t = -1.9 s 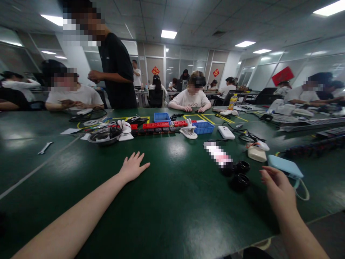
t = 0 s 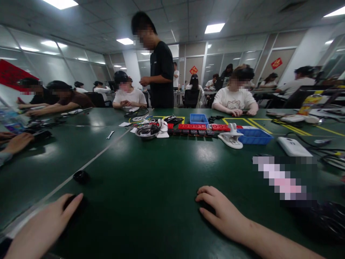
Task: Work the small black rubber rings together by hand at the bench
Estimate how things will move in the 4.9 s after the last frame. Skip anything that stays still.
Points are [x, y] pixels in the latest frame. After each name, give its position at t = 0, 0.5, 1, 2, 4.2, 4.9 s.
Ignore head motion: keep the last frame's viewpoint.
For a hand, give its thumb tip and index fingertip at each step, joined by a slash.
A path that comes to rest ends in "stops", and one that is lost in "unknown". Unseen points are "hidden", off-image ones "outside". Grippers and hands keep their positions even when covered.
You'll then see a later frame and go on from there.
black rubber ring: [205, 205] [208, 188] [192, 169] [188, 178] [195, 175] [195, 175]
black rubber ring: [112, 177] [176, 167] [189, 170] [184, 178] [192, 176] [192, 176]
right hand: [203, 209]/[195, 204] [201, 186]/[197, 175] [189, 169]/[188, 164] [195, 182]/[194, 193] [190, 178]/[190, 162] [191, 177]/[192, 172]

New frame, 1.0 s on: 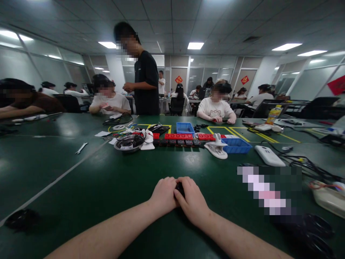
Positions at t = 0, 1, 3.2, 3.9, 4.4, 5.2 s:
black rubber ring: [181, 190] [177, 202] [185, 198] [184, 198] [177, 207] [185, 196]
black rubber ring: [177, 189] [173, 203] [181, 199] [181, 200] [174, 207] [181, 198]
left hand: [180, 195]/[178, 189] [180, 223]/[182, 204] [185, 210]/[184, 190] [187, 209]/[183, 195] [179, 221]/[181, 209] [188, 209]/[181, 196]
right hand: [178, 191]/[176, 184] [185, 211]/[184, 227] [179, 204]/[178, 184] [181, 202]/[181, 195] [185, 217]/[182, 230] [179, 197]/[184, 192]

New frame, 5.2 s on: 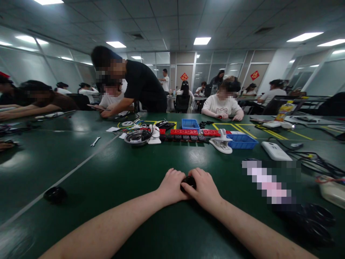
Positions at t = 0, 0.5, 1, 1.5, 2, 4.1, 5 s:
black rubber ring: [190, 183] [182, 188] [189, 189] [190, 185] [182, 191] [185, 194] [191, 189]
black rubber ring: [186, 185] [179, 188] [185, 189] [186, 186] [179, 191] [182, 194] [187, 190]
left hand: [192, 195]/[186, 184] [185, 200]/[186, 190] unknown
right hand: [184, 183]/[188, 179] [190, 195]/[184, 198] [180, 198]/[182, 177] [185, 186]/[188, 180] [190, 200]/[184, 202] [191, 200]/[184, 197] [186, 190]/[191, 187]

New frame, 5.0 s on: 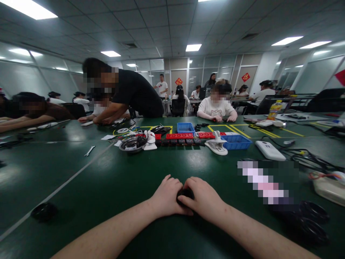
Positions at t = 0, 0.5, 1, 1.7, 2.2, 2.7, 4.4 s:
black rubber ring: [187, 195] [185, 201] [185, 205] [186, 196] [182, 201] [184, 201] [182, 204]
black rubber ring: [183, 196] [181, 201] [180, 205] [182, 198] [178, 200] [180, 202] [179, 204]
left hand: [192, 218]/[184, 194] [185, 215]/[187, 200] [186, 221]/[193, 196] [191, 214]/[190, 193] [187, 215]/[185, 201] unknown
right hand: [182, 197]/[186, 193] [191, 206]/[178, 201] [186, 208]/[177, 213] [183, 202]/[185, 194] [192, 212]/[184, 215] [190, 201]/[183, 198] [188, 206]/[180, 205]

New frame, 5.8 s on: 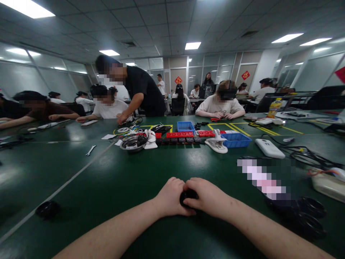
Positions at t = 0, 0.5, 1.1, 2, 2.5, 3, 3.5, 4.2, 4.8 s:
black rubber ring: [190, 196] [189, 197] [187, 198] [190, 198] [189, 209] [188, 203] [188, 191] [188, 191] [180, 198]
black rubber ring: [185, 198] [184, 199] [183, 201] [186, 200] [179, 201] [185, 203] [183, 193] [184, 193] [178, 197]
left hand: [194, 217]/[189, 194] [185, 216]/[192, 195] [193, 225]/[194, 191] [193, 221]/[192, 195] [188, 225]/[190, 205] [192, 229]/[194, 192] [191, 205]/[187, 191] [192, 204]/[187, 192] [186, 214]/[189, 197]
right hand: [187, 202]/[185, 195] [191, 209]/[184, 219] [186, 199]/[186, 192] [189, 206]/[186, 198] [196, 217]/[186, 226] [187, 220]/[183, 198] [185, 196]/[187, 189] [185, 196]/[187, 189] [187, 206]/[183, 215]

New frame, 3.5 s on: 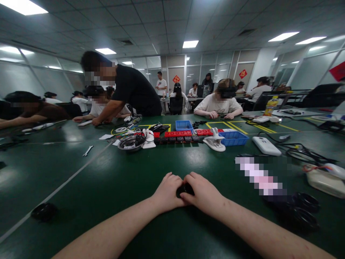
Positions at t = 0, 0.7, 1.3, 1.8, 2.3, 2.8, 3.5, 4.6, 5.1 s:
black rubber ring: [186, 190] [186, 190] [178, 197] [182, 198] [186, 193] [185, 192] [178, 198] [188, 194] [188, 201]
black rubber ring: [182, 191] [183, 191] [176, 196] [179, 198] [183, 194] [182, 194] [176, 196] [184, 196] [183, 201]
left hand: [190, 203]/[185, 190] [190, 202]/[185, 190] [184, 212]/[188, 196] [189, 215]/[191, 192] [193, 209]/[189, 190] [192, 209]/[188, 189] [183, 211]/[185, 200] [195, 217]/[191, 190] [190, 217]/[192, 194]
right hand: [184, 195]/[185, 187] [183, 195]/[185, 188] [185, 205]/[181, 213] [189, 196]/[182, 201] [180, 195]/[183, 191] [181, 194]/[183, 190] [190, 209]/[183, 219] [182, 199]/[187, 192] [194, 208]/[184, 202]

